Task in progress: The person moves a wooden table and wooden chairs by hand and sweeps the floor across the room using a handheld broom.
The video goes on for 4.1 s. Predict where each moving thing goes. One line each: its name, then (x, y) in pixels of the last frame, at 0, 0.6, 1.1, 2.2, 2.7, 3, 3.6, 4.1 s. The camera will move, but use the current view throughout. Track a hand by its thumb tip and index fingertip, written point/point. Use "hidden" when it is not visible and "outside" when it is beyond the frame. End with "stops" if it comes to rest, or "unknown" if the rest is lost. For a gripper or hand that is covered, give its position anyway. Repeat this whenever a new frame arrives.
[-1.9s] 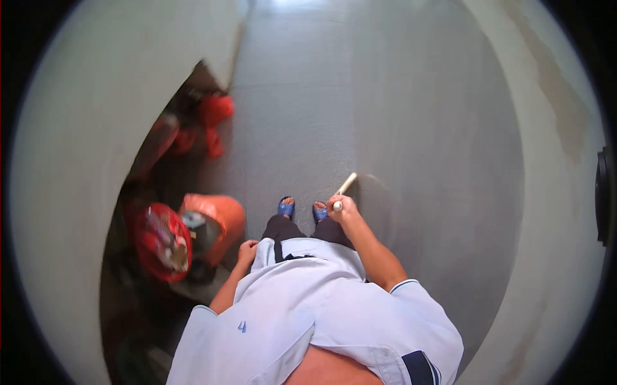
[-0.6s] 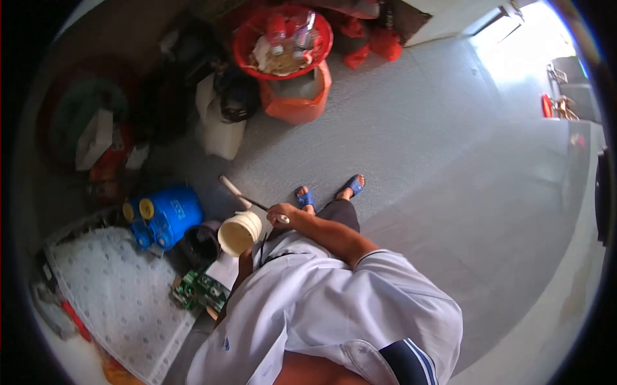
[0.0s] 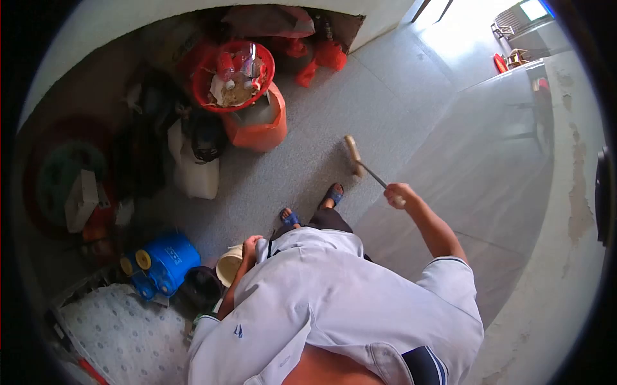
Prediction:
broom with metal handle: (369, 172) (281, 193) (346, 158) (368, 161) (371, 125) (329, 95) (385, 85) (381, 71)
left hand: (263, 241)/(262, 239) (272, 250)/(271, 249) (275, 233)/(273, 233) (274, 175)/(273, 175) (257, 184)/(258, 184) (263, 179)/(263, 180) (293, 156)/(289, 159) (304, 130)/(301, 132)
right hand: (384, 189)/(385, 191) (311, 195)/(316, 197) (373, 168)/(376, 170) (393, 179)/(395, 182) (367, 154)/(367, 154) (346, 116)/(346, 118) (402, 95)/(404, 96) (388, 86)/(389, 86)

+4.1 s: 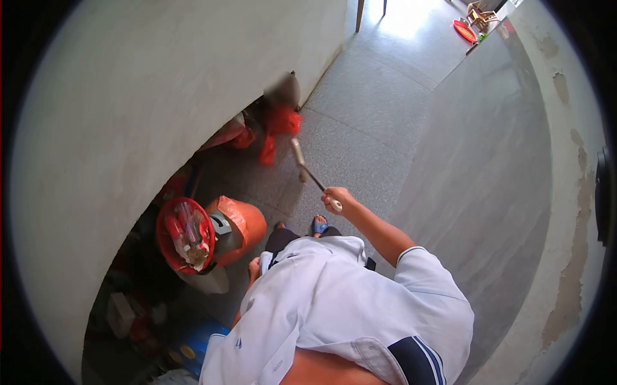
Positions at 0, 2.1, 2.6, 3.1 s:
broom with metal handle: (312, 177) (345, 166) (358, 262) (383, 234)
right hand: (326, 193)/(327, 193) (350, 188)/(345, 186) (361, 261)/(362, 265) (379, 217)/(380, 220)

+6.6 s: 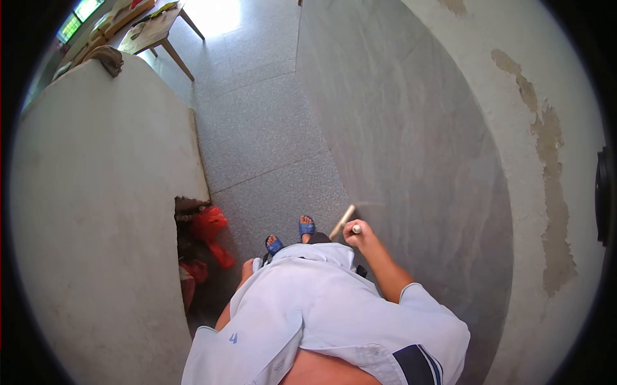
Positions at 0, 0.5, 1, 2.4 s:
broom with metal handle: (347, 224) (302, 183) (316, 182) (273, 201)
right hand: (351, 221)/(353, 222) (285, 184)/(286, 184) (335, 204)/(331, 204) (303, 213)/(306, 214)

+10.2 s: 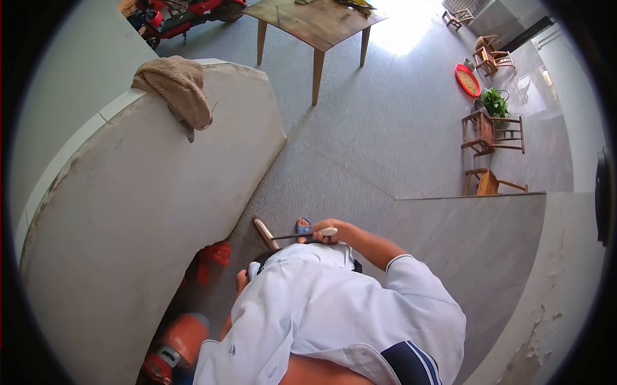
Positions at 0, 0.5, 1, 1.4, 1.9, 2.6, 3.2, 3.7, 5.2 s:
broom with metal handle: (287, 237) (340, 173) (344, 233) (314, 298) (318, 221) (348, 253) (347, 261) (373, 201) (408, 173)
right hand: (314, 231)/(318, 232) (352, 193)/(353, 196) (343, 267)/(343, 266) (307, 295)/(310, 298) (303, 207)/(304, 209) (341, 269)/(340, 268) (339, 238)/(341, 240) (363, 225)/(364, 228) (400, 195)/(398, 193)

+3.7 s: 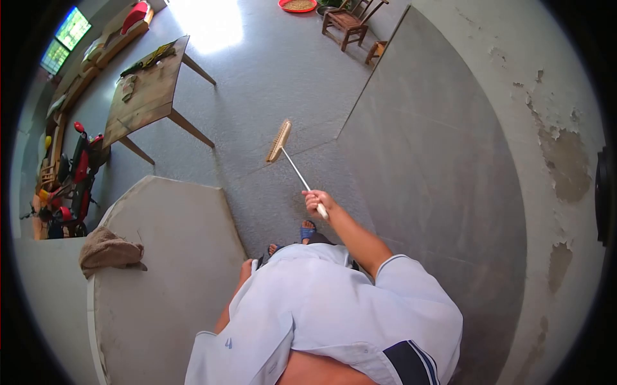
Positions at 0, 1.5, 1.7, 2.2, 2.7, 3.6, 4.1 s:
broom with metal handle: (295, 169) (299, 121) (308, 141) (309, 170) (271, 120) (265, 105) (240, 123)
left hand: (258, 265)/(257, 263) (234, 205)/(235, 206) (237, 188)/(238, 189) (228, 189)/(229, 190) (202, 165)/(209, 170) (224, 180)/(222, 185) (259, 197)/(260, 199)
right hand: (309, 192)/(310, 194) (311, 142)/(307, 143) (314, 157)/(314, 158) (294, 167)/(296, 166) (277, 138)/(282, 137) (266, 115)/(269, 112) (263, 128)/(265, 124)

